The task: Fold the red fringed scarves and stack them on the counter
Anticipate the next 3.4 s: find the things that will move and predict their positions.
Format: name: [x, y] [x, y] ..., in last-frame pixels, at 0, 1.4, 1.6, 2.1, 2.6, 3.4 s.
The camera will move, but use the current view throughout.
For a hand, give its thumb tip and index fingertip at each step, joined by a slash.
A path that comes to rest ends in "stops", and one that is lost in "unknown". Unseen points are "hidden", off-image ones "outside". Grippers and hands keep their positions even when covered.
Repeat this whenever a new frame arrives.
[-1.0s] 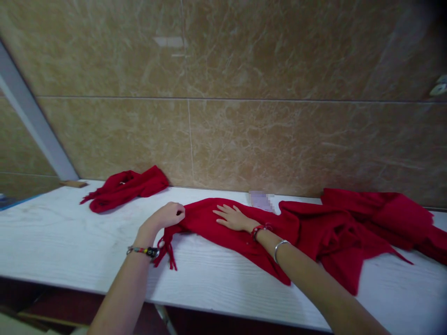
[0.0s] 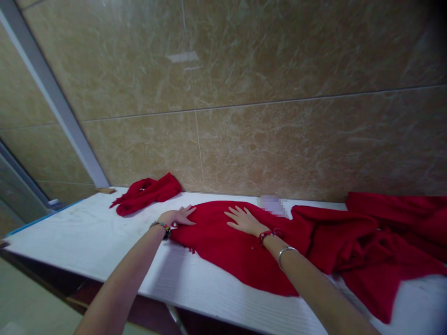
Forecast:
red fringed scarf: [279, 237] [282, 239] [282, 232] [274, 226] [277, 229] [279, 228]
left hand: [196, 224]/[196, 210] [196, 228]/[197, 212] [193, 228]/[197, 205] [191, 219]/[195, 198] [184, 229]/[187, 219] [194, 243]/[202, 227]
right hand: [227, 224]/[225, 213] [225, 227]/[224, 214] [223, 224]/[221, 212] [222, 215]/[220, 206] [222, 213]/[218, 206] [236, 243]/[222, 227]

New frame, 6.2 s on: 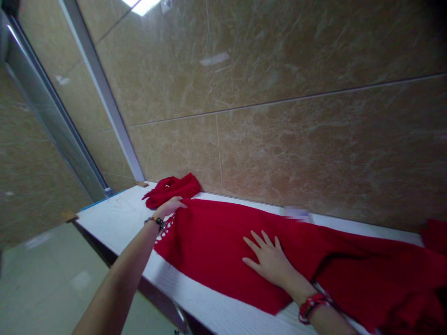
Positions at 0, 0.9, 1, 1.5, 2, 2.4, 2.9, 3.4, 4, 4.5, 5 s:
red fringed scarf: [297, 249] [278, 246] [275, 243] [278, 254] [282, 244] [282, 245] [287, 246] [285, 244] [284, 244] [282, 241] [288, 250]
right hand: [243, 259]/[245, 238] [209, 219]/[211, 208] [209, 221]/[212, 211] [221, 227]/[227, 213] stops

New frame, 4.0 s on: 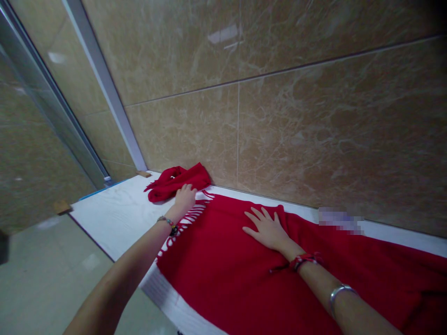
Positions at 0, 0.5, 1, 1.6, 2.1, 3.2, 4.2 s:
red fringed scarf: [321, 256] [323, 255] [334, 268] [363, 289] [363, 289] [343, 275] [338, 279]
left hand: [195, 196]/[198, 195] [207, 196]/[208, 192] [201, 227]/[205, 218] [182, 244]/[189, 232] [149, 240]/[162, 235] [133, 239]/[138, 239] [252, 258]/[250, 233]

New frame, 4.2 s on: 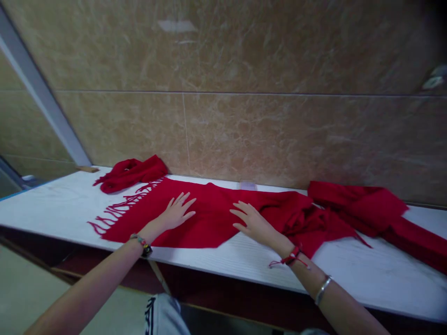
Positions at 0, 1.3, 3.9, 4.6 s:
red fringed scarf: [234, 209] [235, 211] [234, 228] [235, 228]
left hand: [194, 212]/[195, 200] [207, 219]/[211, 205] unknown

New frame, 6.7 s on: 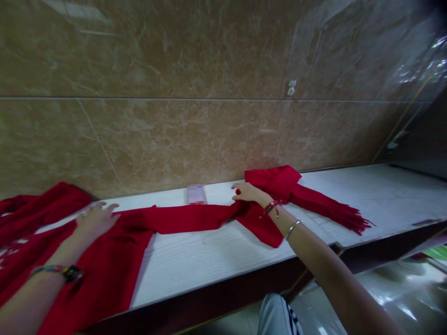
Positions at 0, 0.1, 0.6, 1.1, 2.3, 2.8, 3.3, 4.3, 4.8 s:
red fringed scarf: [154, 223] [151, 224] [143, 229] [159, 233] [159, 216] [162, 220] [161, 212] [156, 210] [164, 217]
right hand: [237, 197]/[234, 191] [238, 205]/[233, 198] [201, 220]/[197, 224] [251, 184]/[247, 185] [171, 196]/[178, 194] [173, 192]/[171, 196] [186, 186]/[189, 187] [193, 191]/[193, 193] [186, 186]/[189, 186]

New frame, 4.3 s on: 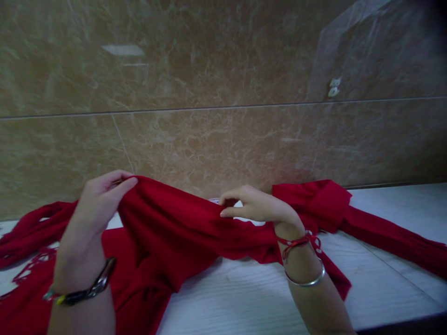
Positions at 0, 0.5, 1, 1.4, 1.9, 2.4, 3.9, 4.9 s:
red fringed scarf: [175, 237] [184, 248] [191, 247] [190, 263] [186, 261] [172, 262] [182, 257] [181, 262]
left hand: [141, 180]/[144, 184] [200, 202]/[197, 208] [137, 186]/[135, 190] [182, 225]/[183, 217] [183, 198]/[181, 209] [158, 189]/[159, 197] [188, 201]/[185, 203] [197, 209]/[201, 196]
right hand: [219, 213]/[219, 216] [211, 206]/[214, 206] [225, 205]/[231, 197] [226, 212]/[222, 214] [221, 217]/[206, 206] [200, 219]/[190, 207] [207, 208]/[204, 200] [205, 206]/[201, 205]

